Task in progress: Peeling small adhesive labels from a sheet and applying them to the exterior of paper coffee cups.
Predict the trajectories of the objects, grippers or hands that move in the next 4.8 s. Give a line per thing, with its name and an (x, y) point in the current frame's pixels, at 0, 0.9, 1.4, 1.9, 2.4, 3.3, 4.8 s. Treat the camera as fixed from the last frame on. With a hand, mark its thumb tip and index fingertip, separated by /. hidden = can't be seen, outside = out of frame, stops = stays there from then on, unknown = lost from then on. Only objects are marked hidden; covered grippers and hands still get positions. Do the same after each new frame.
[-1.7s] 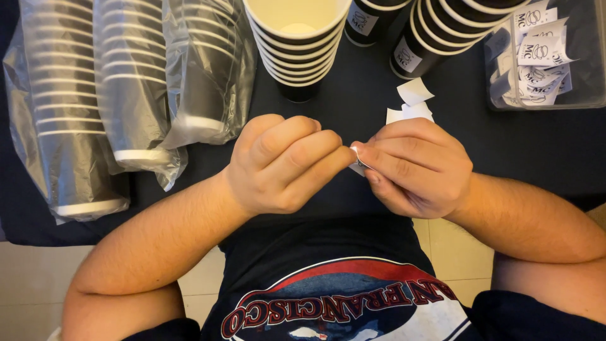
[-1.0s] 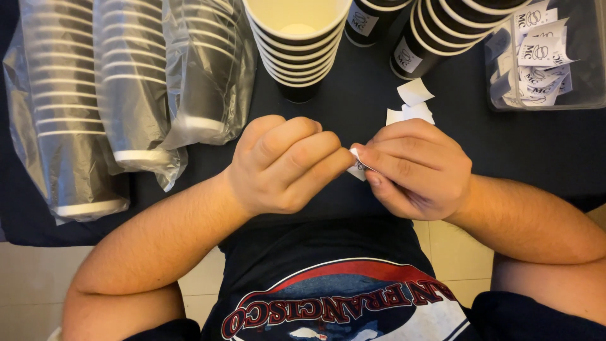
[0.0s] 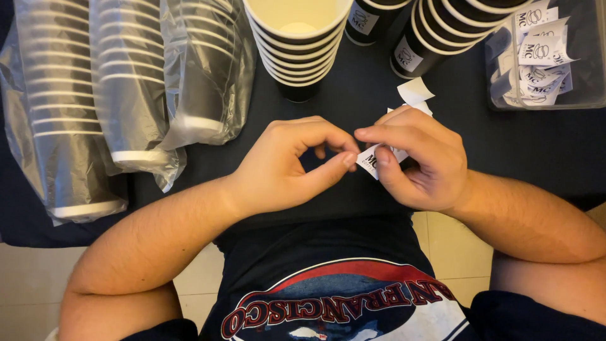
white MC logo sticker: (371, 161) (363, 168) (361, 172) (365, 146) (369, 147) (370, 131) (355, 133)
left hand: (354, 160)/(357, 158) (348, 162)/(344, 166) (349, 168)/(345, 175) (347, 158)/(347, 159) (353, 165)/(352, 162) (349, 153)/(348, 152) (349, 150)/(350, 151)
right hand: (378, 150)/(363, 133) (369, 156)/(354, 141) (370, 161)/(353, 141) (368, 162)/(378, 132) (365, 174)/(365, 162) (359, 155)/(358, 146) (362, 155)/(363, 147)

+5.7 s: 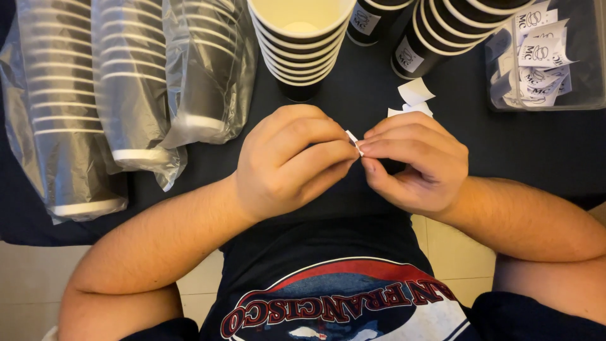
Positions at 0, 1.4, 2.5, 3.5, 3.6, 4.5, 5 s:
white MC logo sticker: (354, 142) (353, 145) (355, 147) (368, 138) (368, 142) (350, 136) (350, 136)
left hand: (354, 153)/(350, 148) (336, 157)/(352, 161) (334, 162)/(354, 165) (351, 140)/(345, 133) (349, 140)/(346, 133) (341, 135)/(345, 136) (349, 145)/(348, 138)
right hand: (364, 154)/(365, 150) (362, 172)/(367, 162) (364, 178)/(367, 170) (358, 141)/(358, 126) (356, 144)/(356, 128) (364, 140)/(355, 128) (360, 149)/(356, 133)

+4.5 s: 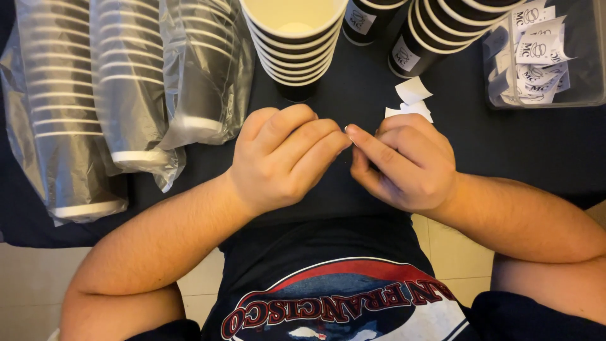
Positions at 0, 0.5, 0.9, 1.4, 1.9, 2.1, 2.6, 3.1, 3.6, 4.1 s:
white MC logo sticker: (346, 135) (346, 135) (354, 147) (347, 135) (350, 161) (348, 164) (420, 72) (410, 75) (405, 72) (380, 79)
single black paper cup: (297, 92) (297, 92) (297, 92) (297, 92) (297, 92) (297, 92) (297, 92) (297, 94) (302, 92) (292, 111)
white backing paper square: hidden hidden hidden hidden (349, 166) (346, 169) (354, 156) (335, 149) stops
left hand: (336, 134)/(341, 135) (344, 144)/(344, 137) (343, 147)/(345, 141) (344, 147)/(340, 137) (345, 143)/(339, 136) (348, 145)/(340, 142) (340, 156)/(336, 150) (323, 86)/(256, 20) (264, 64)/(305, 43) (293, 84)/(313, 67)
right hand: (361, 139)/(351, 127) (357, 148)/(352, 132) (357, 150)/(353, 133) (356, 147)/(353, 134) (354, 155)/(352, 136) (352, 156)/(356, 142) (444, 68)/(461, 67) (428, 78)/(451, 71) (421, 84)/(441, 63) (389, 79)/(381, 70)

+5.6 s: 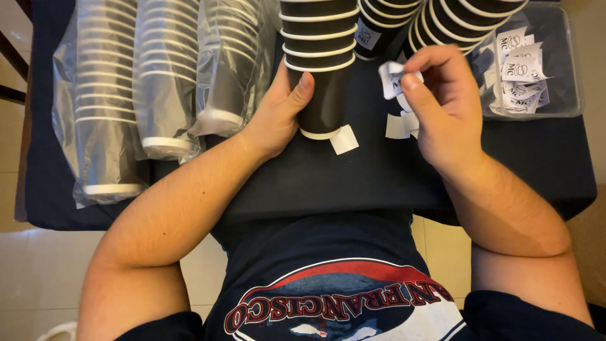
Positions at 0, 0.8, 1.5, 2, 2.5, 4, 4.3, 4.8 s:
white MC logo sticker: (396, 80) (339, 111) (336, 112) (340, 117) (340, 126) hidden (348, 101) (354, 74)
stack of black paper cups: (319, 52) (326, 55) (328, 57) (334, 62) (341, 67) (257, 34) (221, 32) (237, 48)
single black paper cup: (321, 102) (327, 104) (327, 106) (332, 111) (339, 122) (339, 96) (353, 72) (348, 45)
left hand: (308, 74)/(315, 37) (307, 71)/(321, 41) (311, 75)/(318, 40) (313, 82)/(325, 49) (317, 91)/(331, 49) (293, 63)/(278, 41) (265, 58)/(227, 26) (290, 92)/(247, 53)
right hand: (405, 78)/(410, 70) (347, 113)/(355, 107) (343, 112)/(353, 110) (336, 120)/(366, 107) (371, 104)/(377, 104) (343, 129)/(352, 60) (337, 105)/(368, 42) (338, 87)/(368, 43)

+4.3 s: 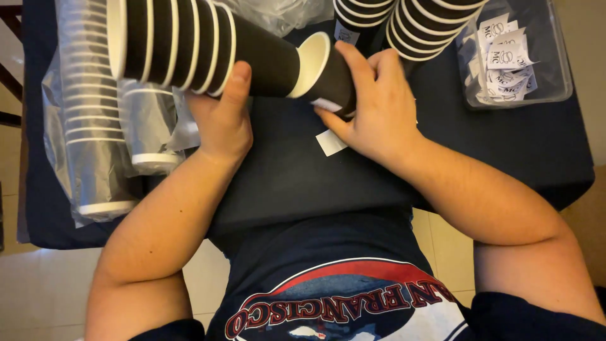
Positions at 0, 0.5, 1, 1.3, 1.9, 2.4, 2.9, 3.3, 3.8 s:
white MC logo sticker: (327, 105) (333, 77) (328, 77) stops
stack of black paper cups: (194, 47) (213, 61) (304, 72) (282, 58) (258, 54) stops
single black paper cup: (328, 76) (323, 50) stops
white backing paper square: (331, 142) (331, 142) (331, 142) (332, 130) (359, 97) (374, 120) (392, 108) (389, 114) (420, 80)
white backing paper square: (388, 94) (388, 94) (388, 94) (388, 94) (388, 94) (388, 94) (394, 108) (389, 112) (444, 54)
white backing paper square: hidden hidden hidden hidden (378, 133) (378, 133) (378, 133) (379, 135) (416, 80)
left hand: (242, 68)/(203, 40) (271, 99)/(226, 65) (321, 116)/(255, 44) (305, 97)/(235, 36) (290, 88)/(203, 34) (288, 88)/(209, 37) stops
right hand: (321, 108)/(343, 45) (321, 91)/(347, 45) (332, 165)/(324, 121) (339, 142)/(335, 127) (373, 100)/(372, 94) (373, 148)/(383, 114) (398, 111)/(394, 107) (383, 155)/(381, 130) (430, 95)/(430, 82)

